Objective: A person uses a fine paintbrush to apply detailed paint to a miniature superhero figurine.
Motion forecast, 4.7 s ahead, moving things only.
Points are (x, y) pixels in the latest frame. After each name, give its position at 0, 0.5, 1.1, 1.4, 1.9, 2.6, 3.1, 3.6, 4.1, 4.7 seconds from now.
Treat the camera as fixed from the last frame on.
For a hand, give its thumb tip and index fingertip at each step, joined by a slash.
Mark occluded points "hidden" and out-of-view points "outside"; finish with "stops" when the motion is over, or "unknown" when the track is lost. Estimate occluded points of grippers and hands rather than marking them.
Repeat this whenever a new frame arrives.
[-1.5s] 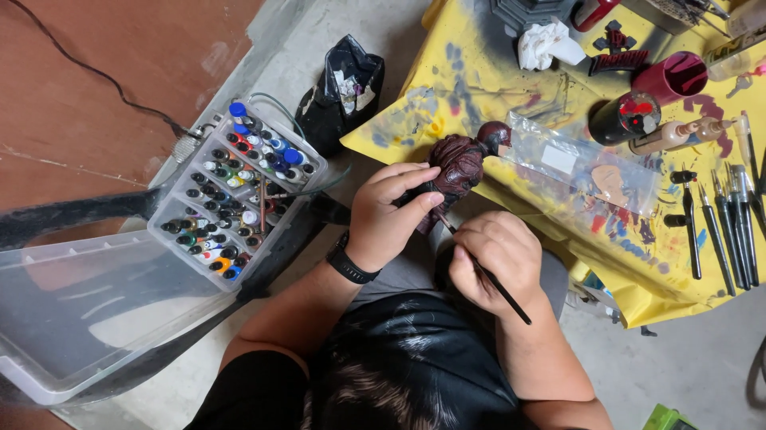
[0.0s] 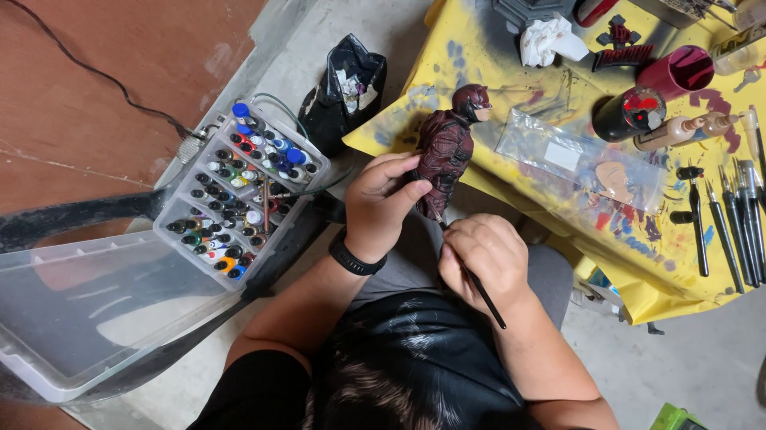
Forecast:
dark red superhero figurine: (445, 149) (443, 148) (425, 155) (433, 158) stops
black-handled fine paintbrush: (473, 276) (478, 280) (554, 256) (544, 253) (531, 258) (531, 258) (529, 258) (534, 257) (540, 259) (550, 265)
left hand: (429, 182)/(417, 155) (420, 177)/(408, 153) (395, 151)/(419, 146) (409, 165)/(428, 164) (413, 169)/(438, 163) (413, 166)/(437, 163) (414, 168)/(436, 162) (415, 165)/(437, 161) (416, 163)/(427, 167) (415, 167)/(435, 161)
right hand: (441, 249)/(442, 239) (451, 261)/(449, 251) (532, 246)/(526, 241) (520, 245)/(516, 240) (507, 248)/(503, 244) (507, 246)/(502, 244) (505, 246)/(500, 243) (508, 246)/(503, 241) (517, 243)/(512, 240) (530, 256)/(524, 246)

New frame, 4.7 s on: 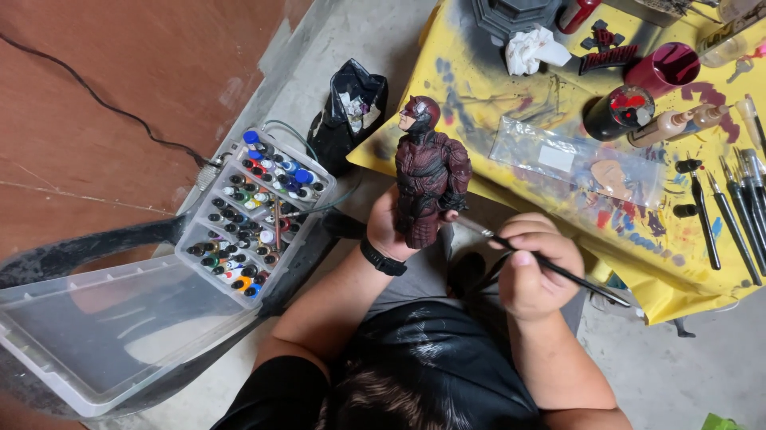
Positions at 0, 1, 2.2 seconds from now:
dark red superhero figurine: (427, 170) (436, 177) (445, 190)
black-handled fine paintbrush: (539, 258) (575, 248) (598, 254)
left hand: (410, 176)/(427, 168) (404, 167)/(420, 148) (422, 173)/(441, 164)
right hand: (518, 251)/(513, 242) (557, 237)/(557, 232) (580, 243)/(578, 236)

